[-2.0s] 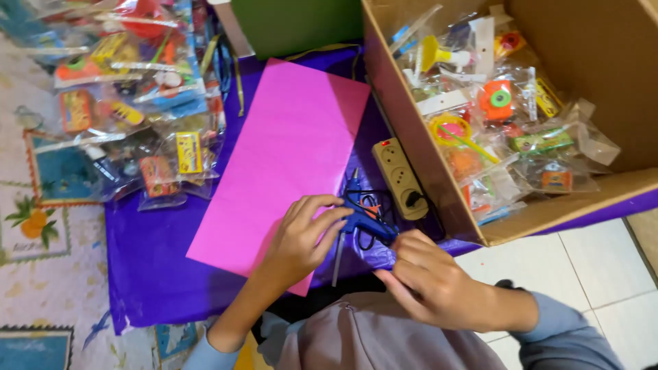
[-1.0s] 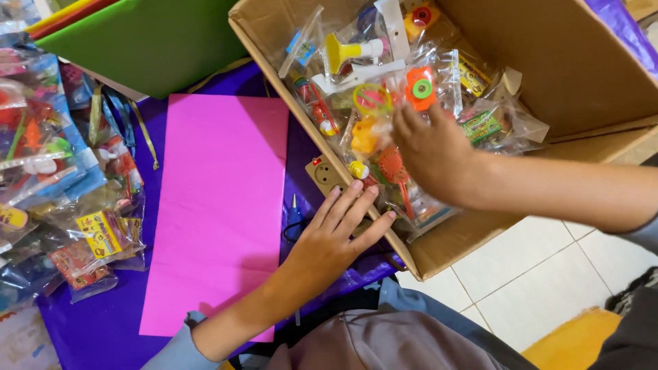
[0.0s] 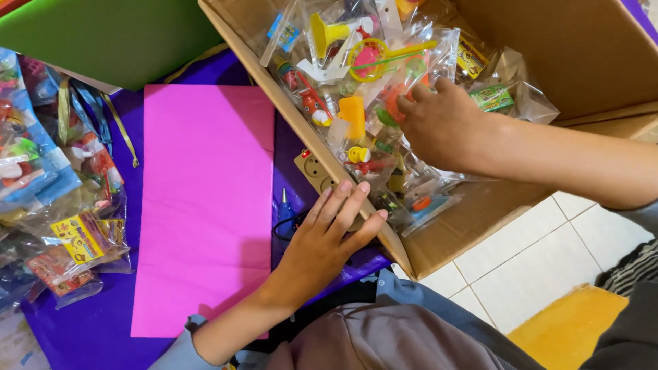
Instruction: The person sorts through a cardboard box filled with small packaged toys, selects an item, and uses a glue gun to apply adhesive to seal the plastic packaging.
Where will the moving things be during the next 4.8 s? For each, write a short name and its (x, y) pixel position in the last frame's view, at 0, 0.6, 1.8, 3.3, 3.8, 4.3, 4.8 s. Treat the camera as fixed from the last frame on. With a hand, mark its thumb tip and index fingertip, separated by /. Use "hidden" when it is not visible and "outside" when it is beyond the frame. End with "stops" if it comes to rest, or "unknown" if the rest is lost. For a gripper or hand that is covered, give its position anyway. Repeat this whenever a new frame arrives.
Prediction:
packet with yellow and pink toy racket: (368, 60) (359, 71) (359, 71) (374, 73) (373, 72) (362, 70) (362, 70)
packet with orange toy strainer: (399, 103) (405, 112) (410, 151) (420, 131) (404, 106) (411, 104) (411, 104)
right hand: (424, 137)/(425, 124) (420, 175)/(411, 165) (416, 144)/(431, 131) (395, 191)/(378, 174) (417, 175)/(406, 168) (472, 143)/(481, 137) (472, 193)/(447, 158)

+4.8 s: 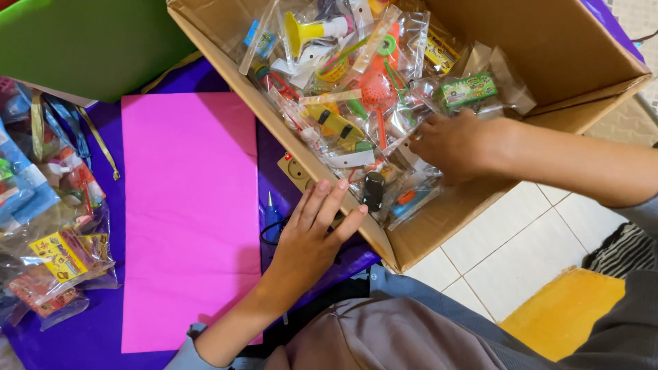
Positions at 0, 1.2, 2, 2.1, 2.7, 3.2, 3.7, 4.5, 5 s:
clear packet with orange box and white header: hidden hidden (454, 158) (448, 158) (312, 234) (253, 282) (233, 312) (202, 331) (202, 360)
left hand: (345, 215)/(367, 202) (346, 214)/(371, 202) (362, 237)/(367, 207) (366, 247)/(368, 211) (303, 249)/(305, 195) (215, 268)/(236, 229) (186, 296)/(210, 264) (157, 323)/(189, 320) (174, 333)/(177, 323)
right hand: (449, 180)/(423, 149) (402, 191)/(390, 190) (402, 127)/(395, 104) (395, 131)/(386, 99) (332, 329)/(320, 329) (349, 314)/(323, 318) (263, 323)/(242, 267) (251, 334)/(221, 296) (303, 255)/(284, 234)

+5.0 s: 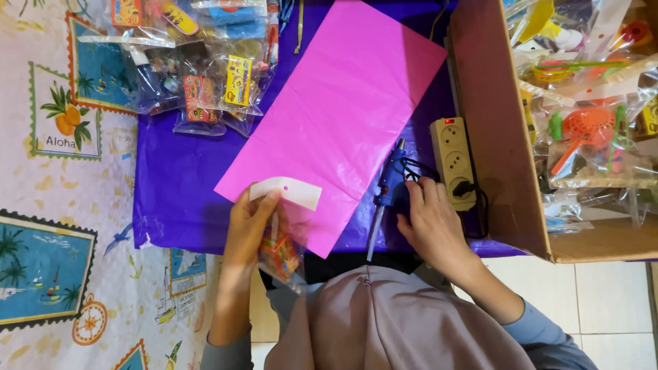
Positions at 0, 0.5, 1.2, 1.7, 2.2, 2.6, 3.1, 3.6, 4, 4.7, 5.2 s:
blue hot glue gun: (391, 185) (405, 177) (375, 163) (354, 188) (340, 204) (341, 200) (329, 189) (320, 191) (323, 198) (321, 202) (314, 206)
clear packet with orange box and white header: (281, 231) (271, 228) (263, 238) (268, 240) (278, 236) (282, 224) (284, 227) (272, 222) (276, 225) (279, 238) (279, 235)
pink sheet: (332, 123) (332, 123) (332, 123) (332, 123) (332, 123) (332, 123) (313, 116) (300, 120) (299, 124) (290, 131) (290, 131)
left hand: (279, 194)/(281, 189) (256, 199)/(259, 194) (250, 212)/(257, 212) (257, 227)/(258, 214) (267, 225)/(264, 216) (271, 214)/(257, 211) (284, 219)/(269, 207) (268, 217)/(254, 203) (273, 220)/(260, 207) (303, 253)/(270, 224) (303, 250)/(268, 223)
right hand: (402, 214)/(408, 185) (403, 209)/(412, 176) (373, 200)/(359, 179) (357, 224)/(352, 218) (334, 225)/(340, 209) (333, 222)/(339, 205) (326, 208)/(332, 196) (310, 212)/(318, 203) (309, 217)/(318, 211) (311, 223)/(320, 214) (307, 225)/(315, 213)

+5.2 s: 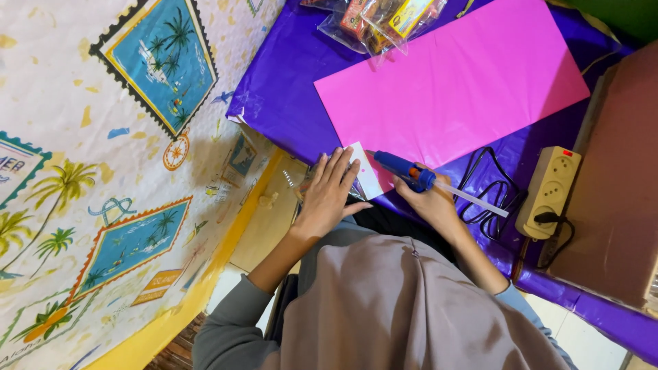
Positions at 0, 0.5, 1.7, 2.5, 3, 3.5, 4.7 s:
left hand: (371, 204)/(358, 161) (371, 194)/(359, 160) (366, 187)/(359, 161) stops
right hand: (391, 183)/(403, 178) (393, 182)/(403, 175) (386, 167)/(386, 174) (384, 167)/(383, 171) (384, 169)/(383, 177) (381, 169)/(379, 174) (386, 168)/(385, 184)

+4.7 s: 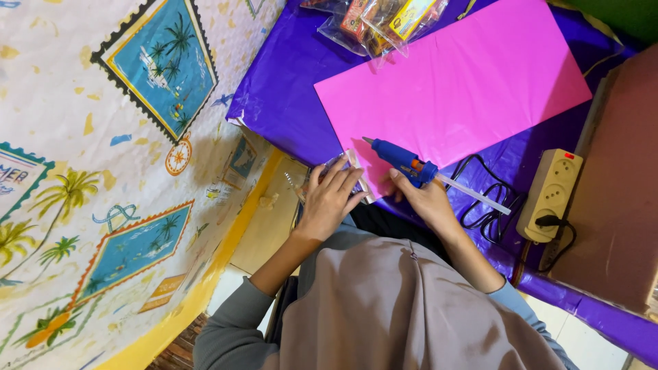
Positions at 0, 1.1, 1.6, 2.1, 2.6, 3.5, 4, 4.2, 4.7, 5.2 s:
blue hot glue gun: (405, 162) (393, 167) (391, 168) (391, 167) (391, 167) (392, 170) (392, 171) (392, 171) (393, 171) (389, 161)
right hand: (386, 171)/(386, 186) (376, 178)/(391, 175) (375, 179)/(390, 178) (375, 178)/(391, 180) (375, 178)/(391, 180) (377, 180)/(395, 184) (378, 181)/(393, 183) (377, 182)/(393, 183) (377, 183)/(393, 184) (378, 177)/(388, 169)

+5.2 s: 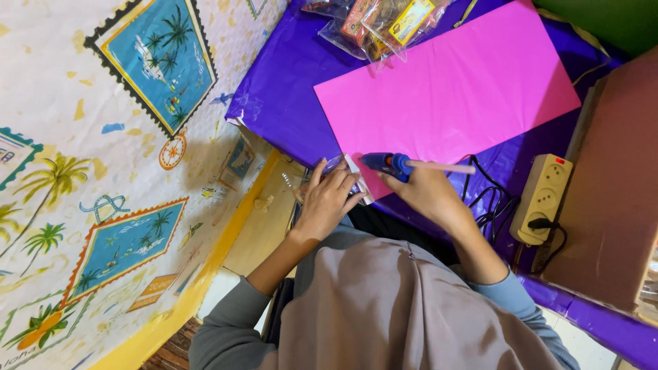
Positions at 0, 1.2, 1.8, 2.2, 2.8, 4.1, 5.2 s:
blue hot glue gun: (389, 164) (419, 161) (427, 158) (436, 144) (435, 148) (427, 153) (427, 152)
left hand: (365, 193)/(357, 175) (364, 193)/(361, 163) stops
right hand: (378, 180)/(387, 172) (418, 181)/(434, 192) (417, 175)/(427, 192) (412, 154)/(413, 159) (413, 155)/(415, 161) (418, 190)/(410, 162) (420, 187)/(412, 161)

